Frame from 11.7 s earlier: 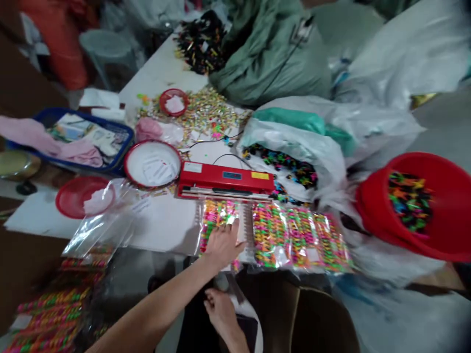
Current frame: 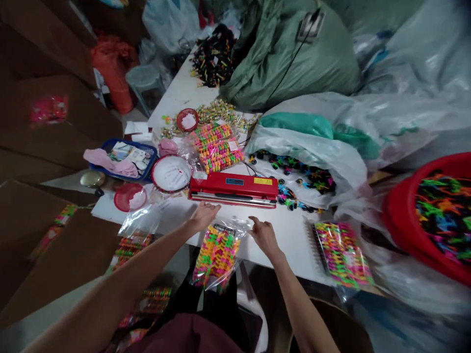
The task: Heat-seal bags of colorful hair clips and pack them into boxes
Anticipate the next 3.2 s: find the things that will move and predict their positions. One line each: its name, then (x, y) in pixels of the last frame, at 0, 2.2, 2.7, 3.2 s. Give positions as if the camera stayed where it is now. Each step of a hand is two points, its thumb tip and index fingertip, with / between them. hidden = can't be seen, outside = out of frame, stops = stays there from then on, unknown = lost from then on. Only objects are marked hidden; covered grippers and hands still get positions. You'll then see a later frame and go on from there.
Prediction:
clear bag of colorful hair clips: (219, 253) (225, 232) (228, 237) (218, 150)
right hand: (251, 230)/(247, 222) (239, 212)/(235, 201) (251, 228)/(255, 236) (311, 194)/(318, 175)

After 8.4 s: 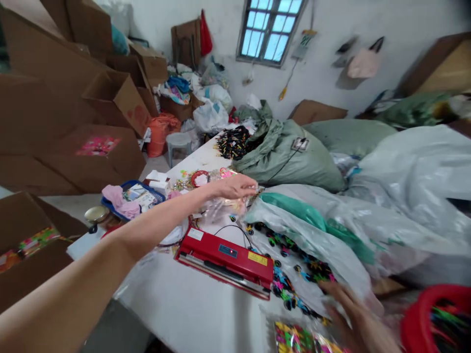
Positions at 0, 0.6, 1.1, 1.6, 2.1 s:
clear bag of colorful hair clips: (298, 339) outside outside outside (208, 328)
left hand: (249, 193)/(245, 193) outside (191, 295)/(190, 300) (195, 286)/(194, 282) (200, 264)/(199, 264)

